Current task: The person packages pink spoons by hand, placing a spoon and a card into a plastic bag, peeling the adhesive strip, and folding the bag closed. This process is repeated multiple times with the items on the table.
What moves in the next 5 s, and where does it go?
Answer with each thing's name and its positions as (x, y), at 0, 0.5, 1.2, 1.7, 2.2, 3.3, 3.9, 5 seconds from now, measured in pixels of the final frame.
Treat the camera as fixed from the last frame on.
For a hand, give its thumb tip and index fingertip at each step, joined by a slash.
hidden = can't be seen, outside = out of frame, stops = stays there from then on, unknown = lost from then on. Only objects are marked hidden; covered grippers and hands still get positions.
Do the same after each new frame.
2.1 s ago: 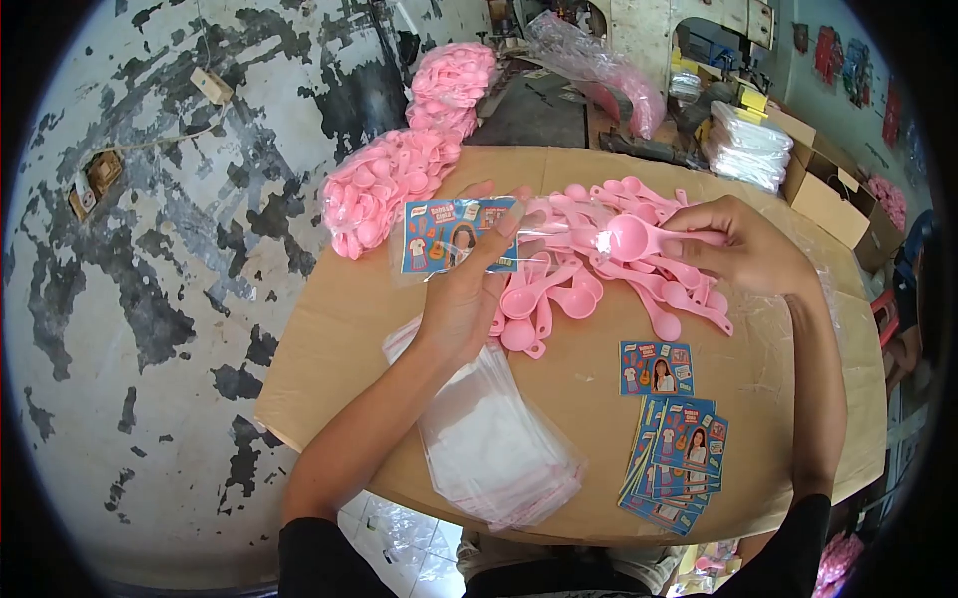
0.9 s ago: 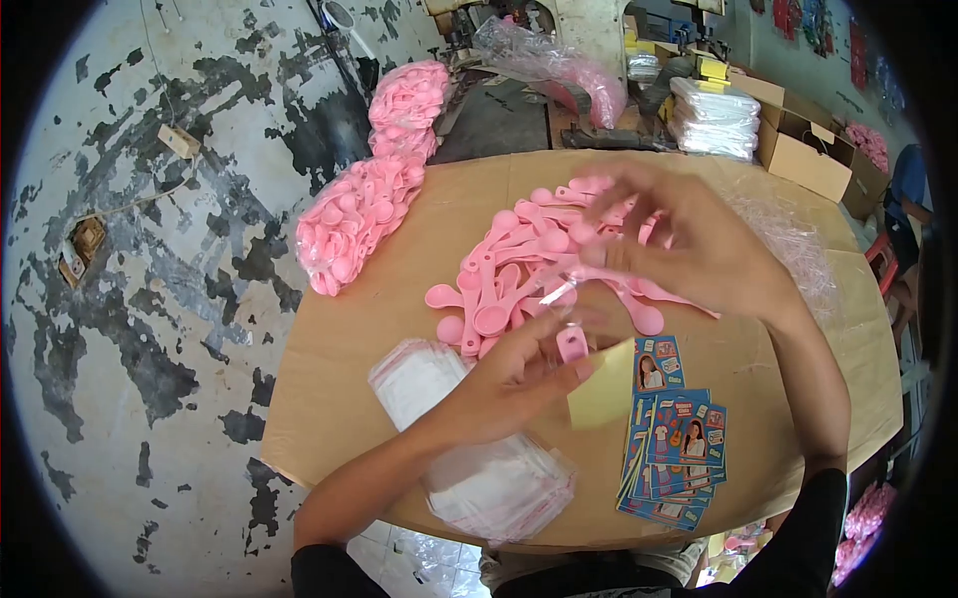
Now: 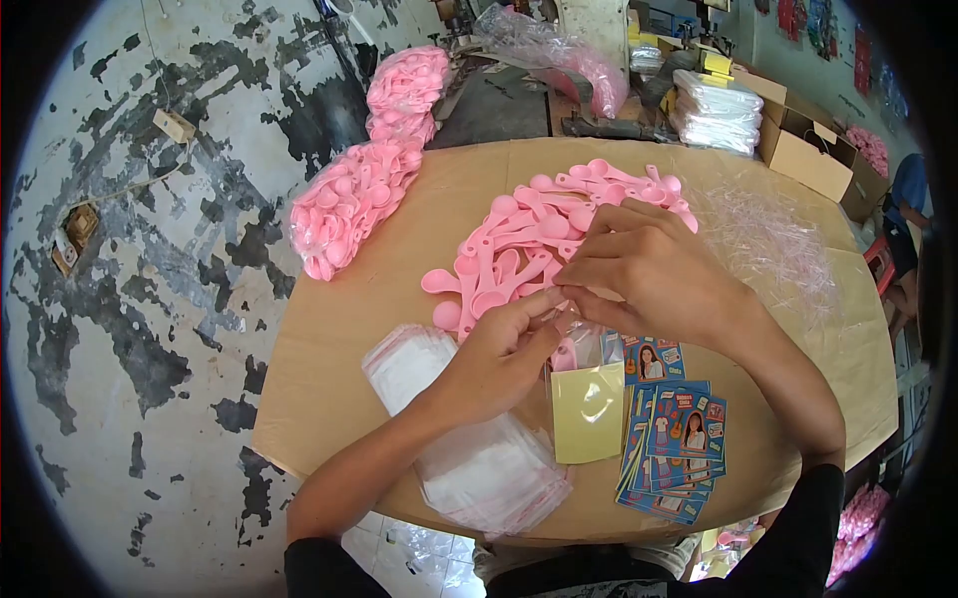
clear plastic bag: (585, 377) (586, 373) (603, 344) (595, 357) (600, 366) (608, 372) (599, 374) (643, 374)
blue picture card with yellow back: (588, 413) (585, 410) (603, 385) (596, 381) (600, 374) (605, 382) (594, 387) (640, 382)
pink plastic spoon: (563, 359) (565, 350) (579, 331) (585, 324) (582, 313) (590, 326) (587, 323) (630, 306)
left hand: (571, 323)/(584, 300) (560, 322)/(583, 291) (559, 291)/(587, 288) (567, 303)/(586, 282) (576, 313)/(591, 290) (574, 327)/(596, 323) (566, 328)/(581, 332) (568, 364)/(558, 308)
right hand: (588, 300)/(576, 281) (608, 240)/(621, 227) (642, 329)/(632, 302) (607, 330)/(588, 306) (633, 325)/(611, 302) (647, 330)/(626, 316) (657, 354)/(628, 359) (679, 351)/(666, 312)

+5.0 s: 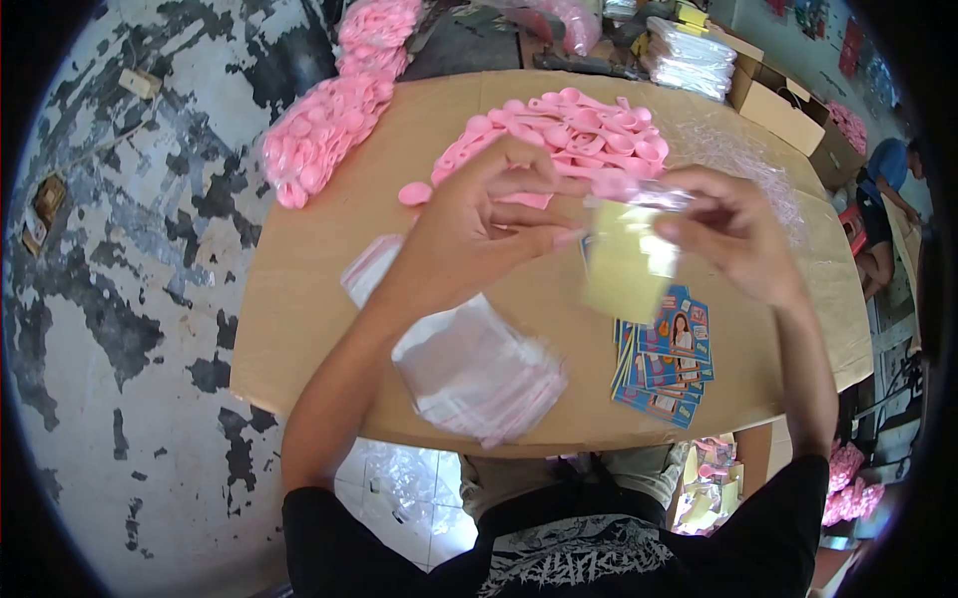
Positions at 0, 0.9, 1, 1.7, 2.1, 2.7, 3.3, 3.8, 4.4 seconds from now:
clear plastic bag: hidden (487, 334) (544, 291) (540, 175) (487, 186) (556, 206) (487, 146) (436, 128) (433, 127)
blue picture card with yellow back: (642, 252) (642, 252) (642, 252) (625, 257) (611, 178) (578, 188) (448, 142) (388, 122) (385, 126)
pink plastic spoon: hidden hidden hidden hidden hidden hidden hidden (543, 198) (580, 113)
left hand: (560, 237)/(549, 181) (462, 407)/(464, 391) (460, 409)/(464, 387) (544, 159)/(541, 148) (523, 157)/(518, 157) (581, 190)/(582, 180) (516, 144)/(506, 92) (443, 114)/(427, 87) (426, 111)/(418, 85)
right hand: (664, 230)/(648, 195) (524, 307)/(529, 301) (559, 259)/(550, 257) (636, 248)/(630, 222) (623, 184)/(608, 187) (603, 208)/(595, 215) (521, 159)/(508, 159) (554, 186)/(550, 178) (571, 99)/(554, 106)

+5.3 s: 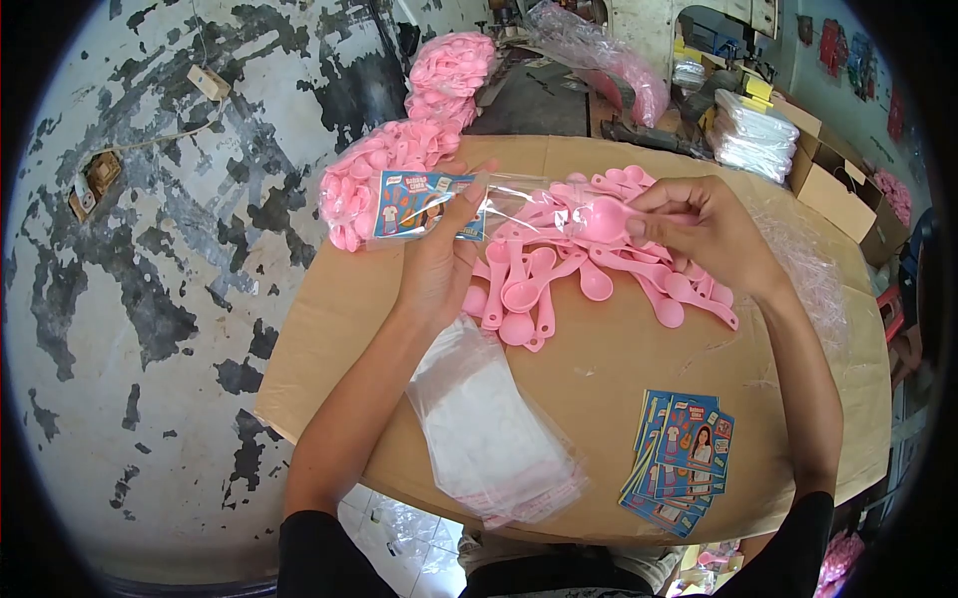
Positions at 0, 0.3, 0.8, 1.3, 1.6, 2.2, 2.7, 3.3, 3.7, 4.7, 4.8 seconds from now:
clear plastic bag: (491, 209) (521, 237) (695, 269) (622, 285) (630, 323) (600, 335) (601, 343) (597, 335) (602, 340) stops
blue picture card with yellow back: (430, 206) (472, 235) (674, 287) (615, 331) (623, 367) (593, 377) (590, 385) (599, 373) (594, 371) (603, 365) (602, 365)
pink plastic spoon: (617, 221) (585, 239) (687, 283) (625, 285) (631, 316) (619, 333) (619, 336) (619, 314) stops
left hand: (472, 191)/(460, 167) (528, 222)/(524, 190) (625, 351)/(604, 220) (627, 359)/(636, 306) (637, 382)/(652, 341) (596, 286)/(610, 249) (591, 293)/(603, 257) (578, 265)/(599, 240) (591, 270)/(620, 272) (602, 293)/(610, 280) (605, 304)/(613, 282)
right hand: (637, 219)/(625, 215) (609, 243)/(586, 225) (726, 248)/(725, 244) (720, 180)/(706, 147) (664, 259)/(655, 243) (631, 266)/(629, 241) (631, 273)/(633, 250) (822, 174)/(823, 192) (764, 257)/(750, 231) (638, 311)/(623, 293) (640, 309)/(624, 289)

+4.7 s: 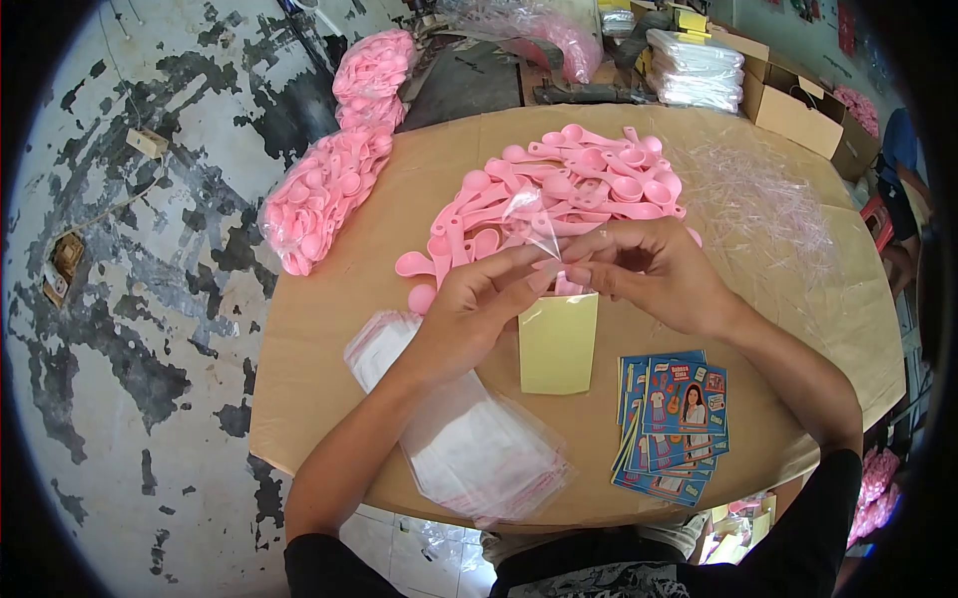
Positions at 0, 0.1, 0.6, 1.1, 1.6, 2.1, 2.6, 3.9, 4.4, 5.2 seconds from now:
clear plastic bag: (554, 311) (553, 316) (564, 326) (560, 328) (783, 485) hidden hidden hidden hidden hidden
blue picture card with yellow back: (557, 344) (555, 344) (563, 338) (559, 341) (786, 496) hidden hidden hidden hidden hidden
pink plastic spoon: (569, 284) (567, 284) (573, 279) (572, 279) (791, 442) hidden hidden hidden hidden hidden
clear plastic bag: hidden hidden hidden hidden hidden (490, 446) (562, 403) (425, 234) (483, 251) (407, 222)
blue picture card with yellow back: (686, 396) (686, 396) (686, 396) (686, 396) (686, 396) (686, 396) (686, 396) (554, 257) (506, 250) (382, 220)
left hand: (537, 267)/(550, 250) (542, 279)/(552, 251) (515, 289)/(539, 282) (543, 321)/(512, 296) (426, 418)/(440, 389) (463, 489)/(462, 475) (493, 490)/(553, 434) (474, 233)/(484, 210) (461, 224)/(483, 185) (433, 227)/(420, 182)
right hand: (583, 279)/(564, 262) (584, 276)/(563, 258) (619, 281)/(586, 279) (639, 272)/(601, 262) (811, 461)/(791, 433) (513, 432)/(537, 421) (613, 371)/(594, 372) (548, 294)/(534, 272) (520, 272)/(512, 268) (513, 304)/(514, 280)

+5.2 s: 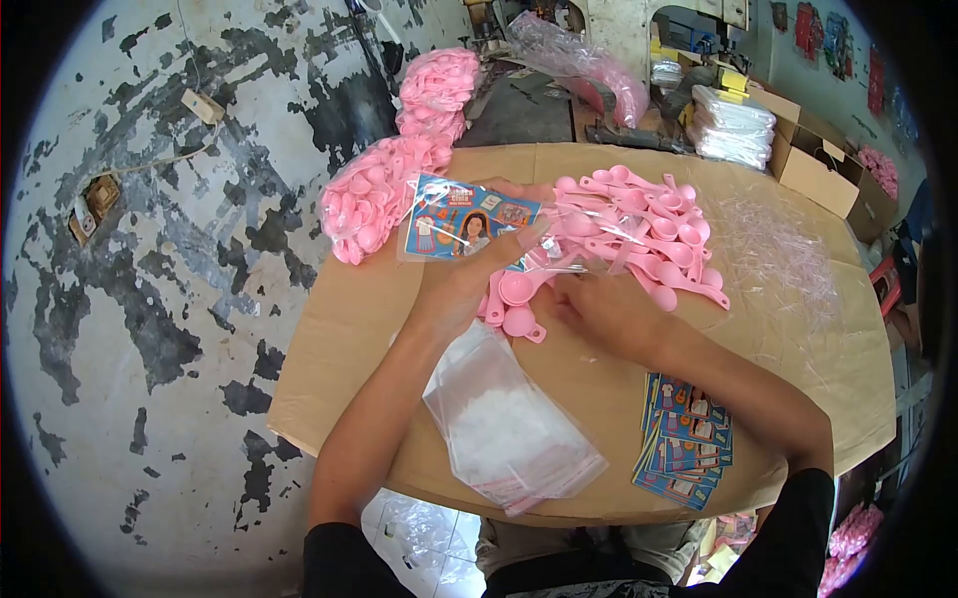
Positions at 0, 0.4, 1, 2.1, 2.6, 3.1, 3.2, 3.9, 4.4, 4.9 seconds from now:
clear plastic bag: (501, 224) (498, 216) (552, 246) (632, 328) (624, 352) (619, 365) (621, 355) (612, 316) (620, 333) (625, 332)
blue picture card with yellow back: (469, 220) (454, 215) (505, 247) (635, 376) (619, 395) (612, 406) (612, 396) (611, 356) (617, 366) (622, 354)
pink plastic spoon: hidden (642, 260) (588, 238) (635, 323) (630, 336) (631, 348) (632, 343) (614, 298) (619, 311) (624, 300)
left hand: (525, 232)/(515, 193) (502, 211)/(489, 174) (539, 231)/(545, 200) (610, 292)/(626, 282) (606, 296)/(616, 267) (612, 316)/(622, 283) (608, 303)/(621, 272) (585, 273)/(608, 270) (594, 277)/(613, 263) (610, 299)/(616, 275)
right hand: (563, 314)/(563, 294) (676, 277)/(668, 271) (635, 249)/(610, 242) (641, 280)/(632, 257) (632, 284)/(632, 264) (638, 286)/(644, 267) (654, 257)/(662, 242) (746, 225)/(744, 208) (643, 313)/(628, 295) (650, 291)/(634, 280)

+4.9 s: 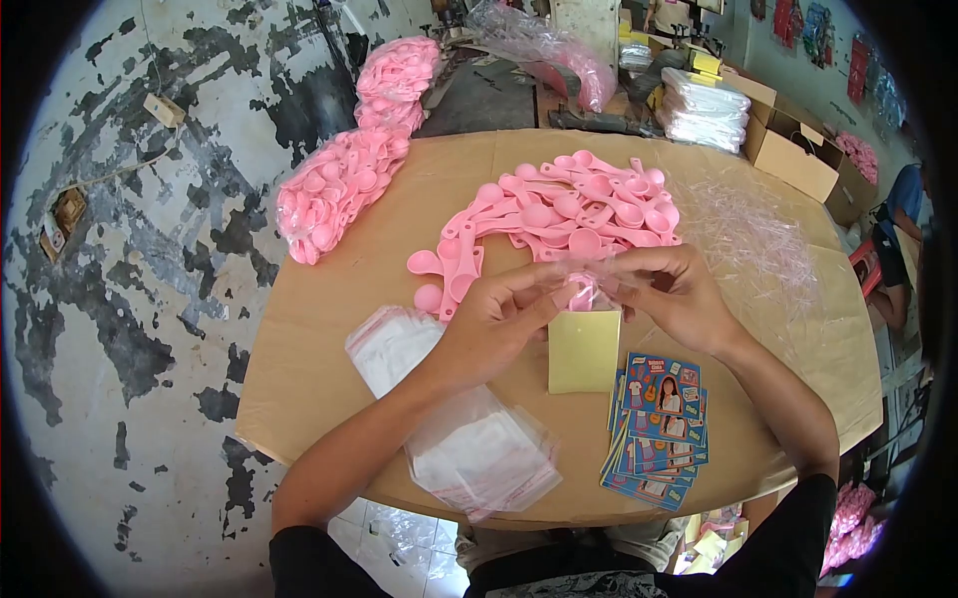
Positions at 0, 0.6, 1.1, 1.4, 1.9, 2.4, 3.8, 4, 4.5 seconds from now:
clear plastic bag: (584, 329) (578, 346) (583, 343) (586, 343) (594, 335) (788, 497) hidden hidden hidden
blue picture card with yellow back: (582, 351) (575, 361) (580, 361) (582, 358) (591, 353) (788, 506) hidden hidden hidden
pink plastic spoon: (582, 295) (586, 304) (583, 301) (585, 299) (596, 291) (778, 477) hidden hidden hidden
clear plastic bag: hidden hidden hidden hidden hidden hidden (554, 351) (567, 301) (543, 252)
blue picture card with yellow back: (662, 386) (662, 386) (662, 386) (662, 386) (662, 386) (662, 386) (662, 386) (662, 386) (663, 358)
left hand: (566, 294)/(574, 267) (542, 306)/(567, 309) (571, 325)/(557, 321) (579, 348)/(568, 316) (578, 345)/(569, 304) (448, 443)/(468, 409) (544, 300)/(584, 302) (542, 254)/(572, 256) (569, 270)/(580, 266)
right hand: (611, 285)/(593, 274) (641, 312)/(620, 311) (661, 294)/(642, 293) (734, 263)/(740, 264) (617, 317)/(608, 302) (800, 485)/(795, 470) (603, 323)/(589, 316) (738, 276)/(729, 257) (669, 364)/(658, 345)

